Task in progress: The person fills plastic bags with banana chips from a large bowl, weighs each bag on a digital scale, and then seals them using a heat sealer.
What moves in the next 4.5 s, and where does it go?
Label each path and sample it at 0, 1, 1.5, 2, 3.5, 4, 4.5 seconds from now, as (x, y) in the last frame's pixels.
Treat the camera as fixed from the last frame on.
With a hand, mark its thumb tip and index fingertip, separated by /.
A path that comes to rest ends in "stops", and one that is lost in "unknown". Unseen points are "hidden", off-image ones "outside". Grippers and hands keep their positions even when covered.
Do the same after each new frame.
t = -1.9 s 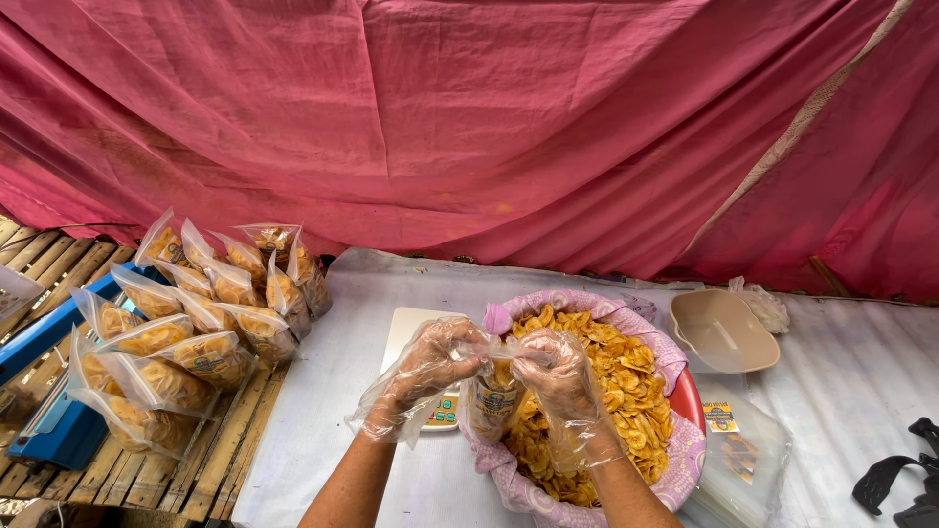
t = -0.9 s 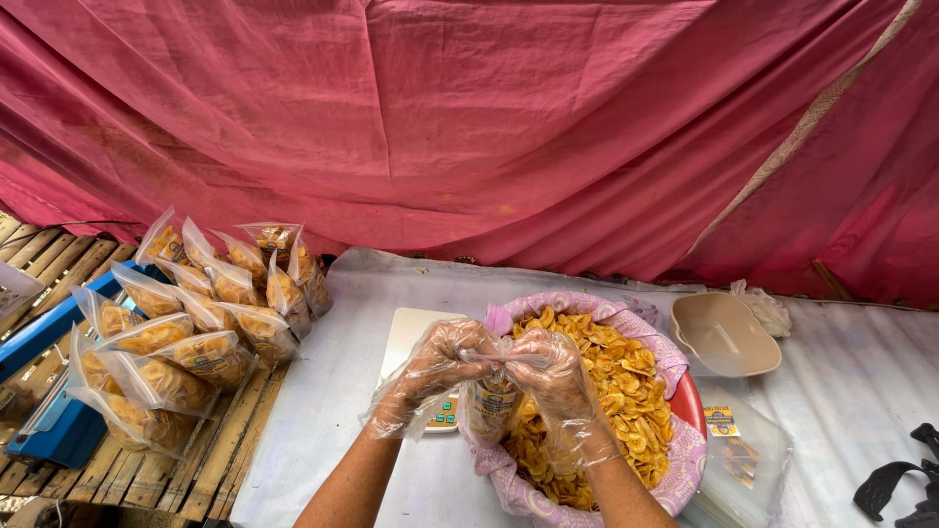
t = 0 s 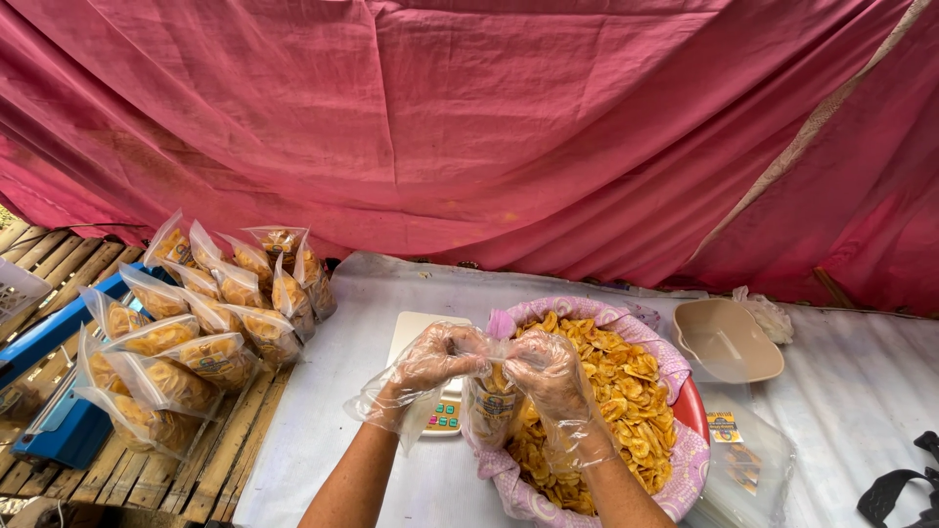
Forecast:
filled zip bag of banana chips: (494, 400) (498, 397) (499, 397) (501, 395) (548, 403) (556, 398) (564, 401)
left hand: (489, 370)/(484, 362) (499, 362)/(498, 353) (505, 365)/(499, 361) (500, 356)/(497, 352) (536, 359)/(540, 354) (539, 363)/(539, 357) (548, 360)/(549, 354)
right hand: (510, 368)/(512, 361) (513, 363)/(517, 352) (512, 363)/(510, 357) (537, 364)/(540, 362) (552, 362)/(551, 352) (565, 358)/(564, 351) (566, 363)/(570, 354)

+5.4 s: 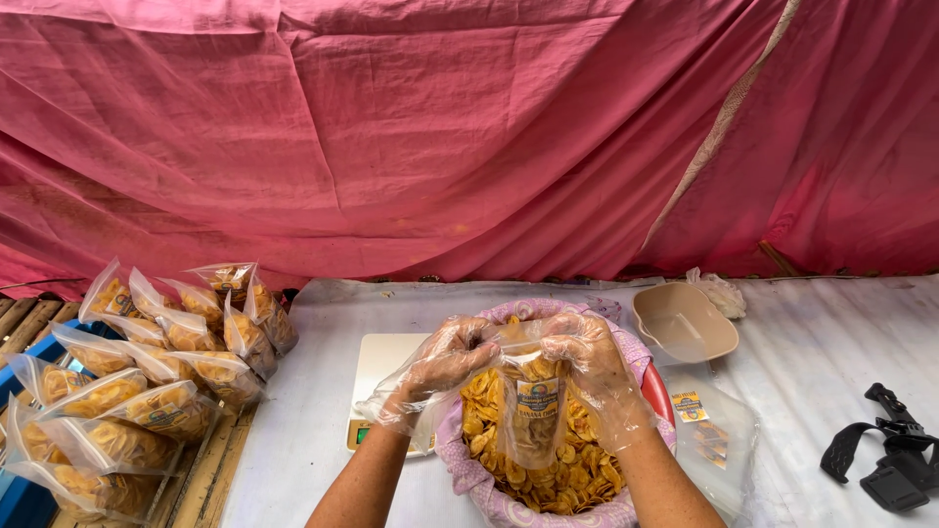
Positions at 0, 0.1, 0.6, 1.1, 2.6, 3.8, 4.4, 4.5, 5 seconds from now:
filled zip bag of banana chips: (534, 399) (534, 399) (530, 369) (544, 365) (175, 263) (400, 311) stops
clear zip bag with label: (704, 434) (704, 434) (704, 434) (704, 434) (704, 434) (674, 414) (657, 308) (622, 318) (559, 399)
left hand: (496, 350)/(487, 357) (496, 349)/(491, 353) (532, 407)/(533, 361) (541, 439)/(537, 390) (309, 327)/(278, 309) (292, 416)/(260, 408) (359, 408)/(360, 399) (482, 407)/(485, 400) (540, 395)/(540, 394)
right hand: (550, 342)/(550, 338) (549, 343)/(549, 339) (562, 302)/(558, 299) (578, 291)/(564, 294) (533, 346)/(524, 332) (676, 404)/(697, 377) (676, 310)/(674, 314) (650, 311)/(655, 311) (555, 415)/(555, 397)

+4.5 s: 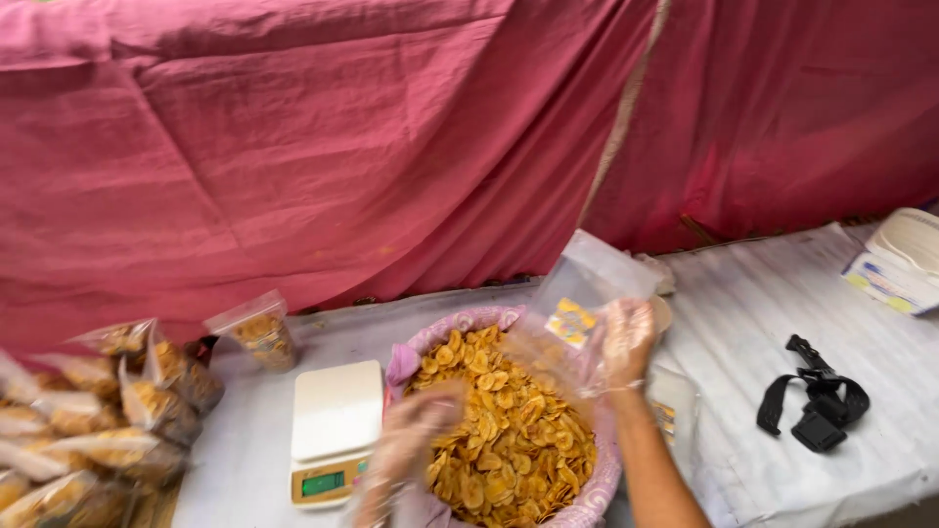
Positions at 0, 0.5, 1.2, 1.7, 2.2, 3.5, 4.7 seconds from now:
clear zip bag with label: (580, 311) (516, 396) (514, 417) (518, 418) (515, 420) (509, 415) (528, 406)
left hand: (445, 407)/(449, 400) (501, 392)/(501, 391) (506, 404)/(511, 404) (511, 406)/(517, 406) (506, 410)/(510, 406) (514, 408)/(514, 416) (511, 427)/(505, 421)
right hand: (608, 303)/(613, 302) (515, 412)/(515, 393) (525, 414)/(519, 401) (527, 416)/(519, 404) (526, 420)/(517, 404) (522, 422)/(514, 407) (524, 416)/(524, 429)

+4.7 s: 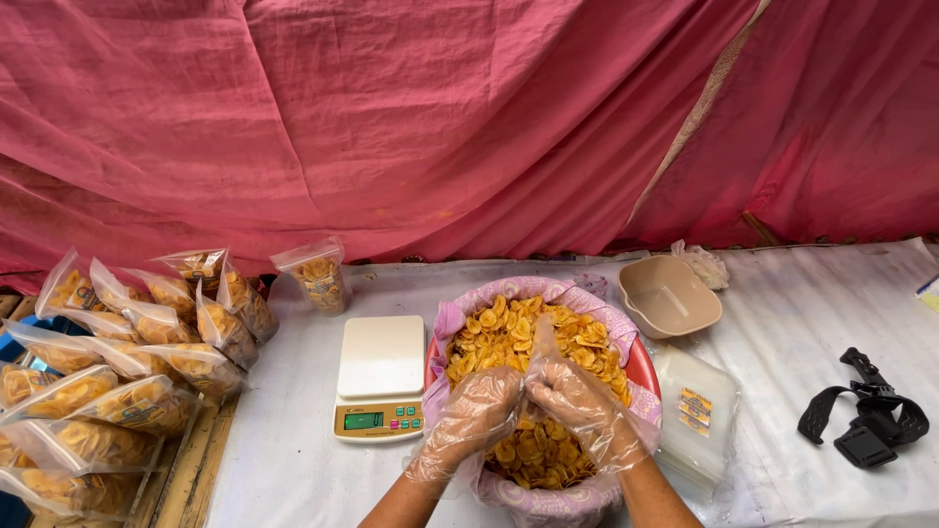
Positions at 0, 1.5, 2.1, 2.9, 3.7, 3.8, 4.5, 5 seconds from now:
clear zip bag with label: (534, 374) (535, 364) (542, 364) (525, 402) (531, 399) (539, 386) (530, 357) (526, 358)
left hand: (515, 397)/(508, 391) (530, 378)/(521, 377) (518, 398)/(529, 329) (512, 414)/(555, 393) (494, 446)/(537, 426) (504, 426)/(532, 409) (473, 354)/(478, 355) (468, 347)/(472, 341)
right hand: (528, 387)/(527, 400) (549, 359)/(545, 340) (572, 358)/(585, 316) (544, 378)/(537, 377) (547, 362)/(538, 363) (556, 347)/(541, 347) (569, 358)/(553, 356) (576, 355)/(555, 355)

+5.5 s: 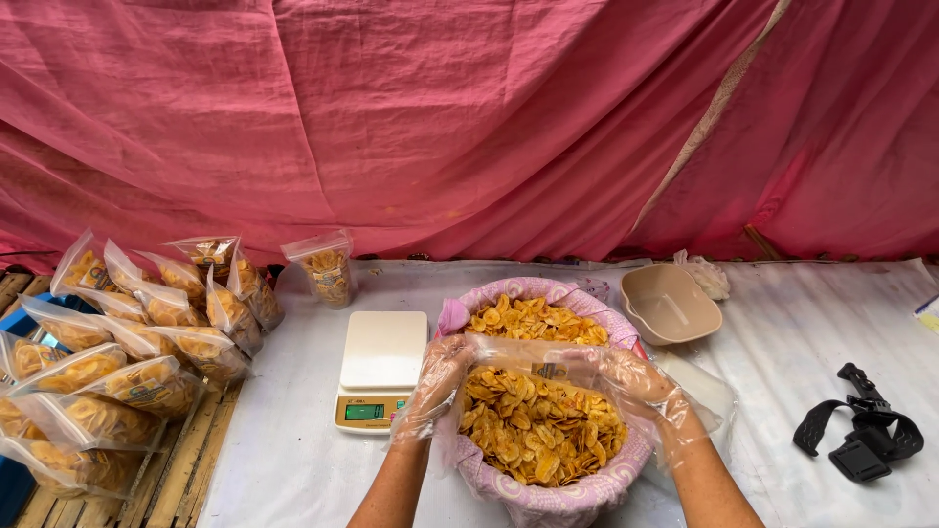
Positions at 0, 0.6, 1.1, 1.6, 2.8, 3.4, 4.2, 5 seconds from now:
clear zip bag with label: (534, 364) (530, 366) (513, 340) (489, 341) (485, 347) (511, 355) (533, 349) (485, 341)
left hand: (472, 350)/(482, 350) (528, 394)/(498, 292) (564, 374)/(532, 304) (519, 352)/(478, 285) (508, 362)/(478, 300) (543, 359)/(512, 289) (564, 365)/(538, 299) (507, 347)/(478, 284)
right hand: (593, 362)/(566, 361) (568, 349)/(549, 346) (562, 350)/(542, 327) (563, 342)/(582, 315) (499, 382)/(500, 342) (563, 353)/(556, 333) (565, 306)/(570, 292) (506, 343)/(507, 329)

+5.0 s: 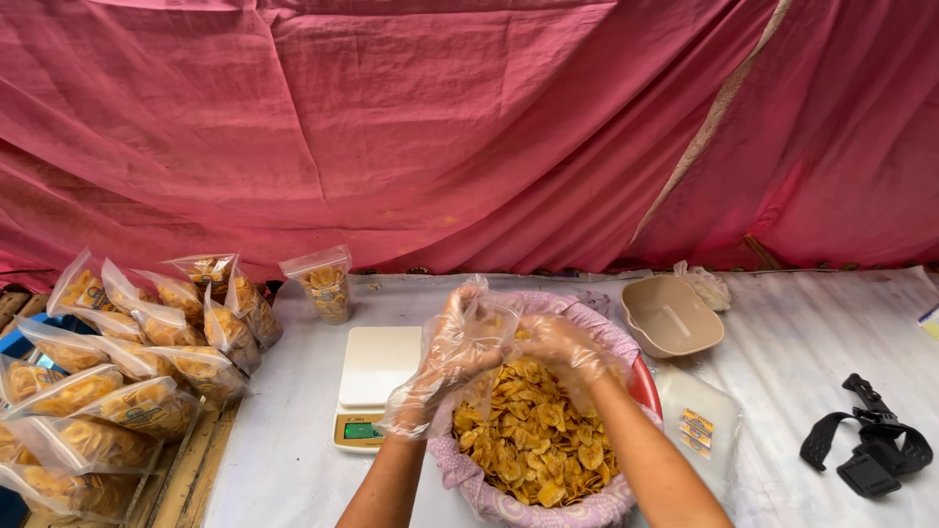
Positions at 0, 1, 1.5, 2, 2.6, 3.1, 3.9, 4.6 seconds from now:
clear zip bag with label: (487, 345) (459, 337) (476, 337) (523, 351) (550, 361) (552, 357) (489, 340) (504, 347)
handful of banana chips: hidden hidden (518, 372) (588, 319) (597, 310) (577, 329) hidden hidden
left hand: (509, 350)/(480, 288) (478, 350)/(449, 286) (505, 335)/(466, 282) (547, 364)/(522, 302) (577, 372)/(560, 317) (574, 366)/(562, 312) (510, 345)/(472, 293) (521, 355)/(485, 307)
right hand: (508, 346)/(508, 332) (501, 375)/(500, 354) (523, 395)/(506, 369) (577, 324)/(572, 304) (590, 315)/(602, 300) (586, 309)/(596, 290) (510, 368)/(533, 316) (540, 364)/(540, 338)

